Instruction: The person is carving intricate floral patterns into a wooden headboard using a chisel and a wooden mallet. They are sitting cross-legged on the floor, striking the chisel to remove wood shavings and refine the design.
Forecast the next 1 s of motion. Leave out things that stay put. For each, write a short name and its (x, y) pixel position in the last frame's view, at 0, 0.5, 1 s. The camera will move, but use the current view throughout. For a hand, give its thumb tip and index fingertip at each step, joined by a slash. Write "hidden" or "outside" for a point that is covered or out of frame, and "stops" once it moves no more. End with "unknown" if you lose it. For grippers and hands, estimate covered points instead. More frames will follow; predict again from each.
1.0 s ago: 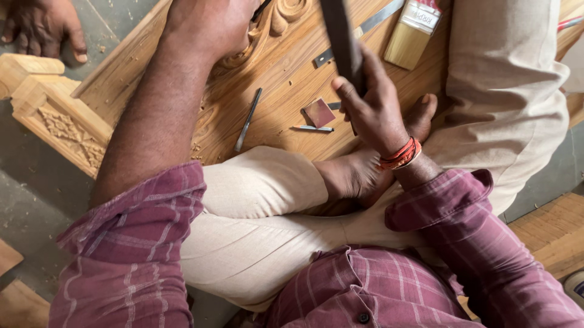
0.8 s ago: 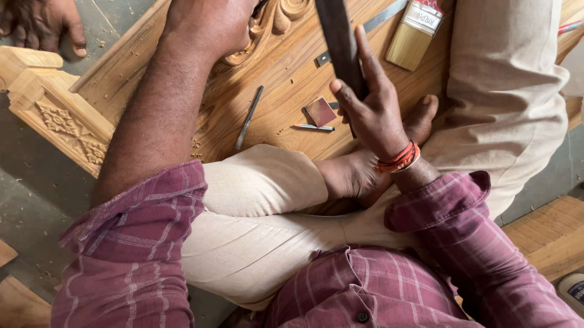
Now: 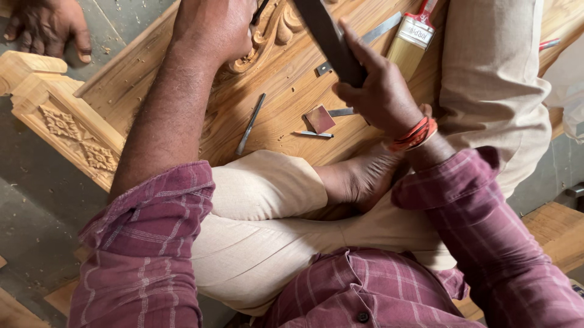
dark wooden mallet: (328, 38) (352, 33) (340, 19)
right hand: (334, 90)/(343, 19) (346, 68)/outside (351, 63)/outside

